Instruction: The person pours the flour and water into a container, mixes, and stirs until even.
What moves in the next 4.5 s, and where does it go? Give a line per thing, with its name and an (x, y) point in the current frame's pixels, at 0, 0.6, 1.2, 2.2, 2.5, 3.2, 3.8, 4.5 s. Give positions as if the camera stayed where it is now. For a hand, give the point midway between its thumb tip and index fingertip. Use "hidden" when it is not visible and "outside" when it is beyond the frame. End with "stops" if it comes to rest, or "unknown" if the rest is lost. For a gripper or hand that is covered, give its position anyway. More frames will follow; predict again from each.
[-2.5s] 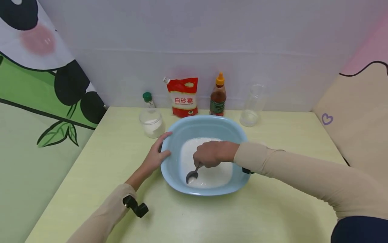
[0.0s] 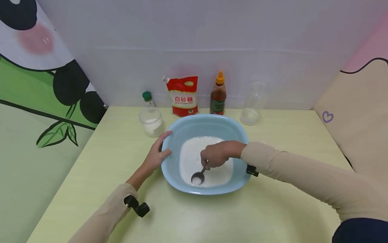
metal spoon: (201, 173) (192, 170) (207, 174) (219, 172) (188, 168) (193, 168) (190, 172) (186, 159)
right hand: (202, 166) (193, 162) (204, 169) (214, 167) (189, 162) (192, 164) (190, 169) (187, 156)

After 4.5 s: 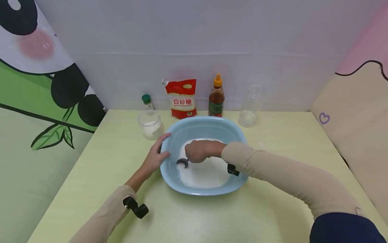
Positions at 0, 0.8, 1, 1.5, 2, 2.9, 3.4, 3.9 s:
metal spoon: (186, 161) (190, 173) (185, 160) (185, 167) (191, 138) (201, 138) (204, 150) hidden
right hand: (186, 158) (187, 166) (184, 156) (185, 165) (190, 141) (200, 140) (207, 148) unknown

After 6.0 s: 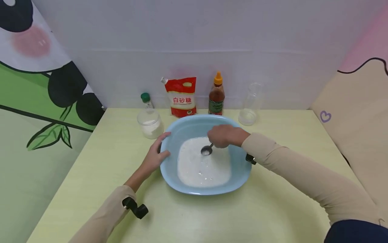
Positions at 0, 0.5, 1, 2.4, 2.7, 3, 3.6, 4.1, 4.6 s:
metal spoon: (210, 147) (197, 160) (200, 171) (187, 162) (195, 143) (192, 172) (199, 163) (187, 149) (187, 167)
right hand: (209, 145) (199, 156) (203, 163) (189, 157) (194, 143) (192, 163) (198, 158) (186, 150) (186, 160)

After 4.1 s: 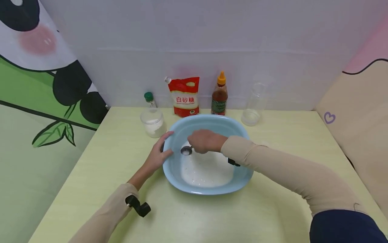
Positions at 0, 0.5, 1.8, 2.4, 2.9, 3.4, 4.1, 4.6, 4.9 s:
metal spoon: (189, 148) (189, 166) (222, 160) (188, 152) (191, 137) (231, 147) (197, 142) (228, 163) (195, 172)
right hand: (188, 149) (189, 160) (220, 156) (185, 149) (189, 137) (225, 141) (194, 140) (223, 155) (192, 165)

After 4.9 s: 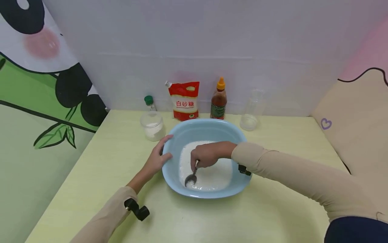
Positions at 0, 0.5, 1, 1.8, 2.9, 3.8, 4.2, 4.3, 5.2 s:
metal spoon: (193, 175) (184, 159) (209, 139) (190, 156) (227, 172) (223, 142) (208, 141) (202, 145) (206, 139)
right hand: (191, 169) (182, 153) (208, 137) (188, 152) (221, 166) (220, 140) (207, 143) (201, 146) (205, 139)

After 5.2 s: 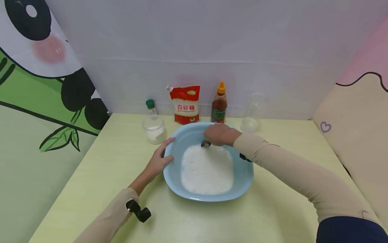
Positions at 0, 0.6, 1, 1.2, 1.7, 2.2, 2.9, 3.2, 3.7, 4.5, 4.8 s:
metal spoon: (207, 142) (193, 165) (193, 153) (196, 178) (210, 144) (200, 171) (232, 156) (211, 181) (194, 150) (202, 181) (186, 169)
right hand: (206, 142) (193, 162) (194, 154) (195, 172) (210, 145) (199, 165) (228, 151) (210, 170) (194, 148) (201, 170) (184, 162)

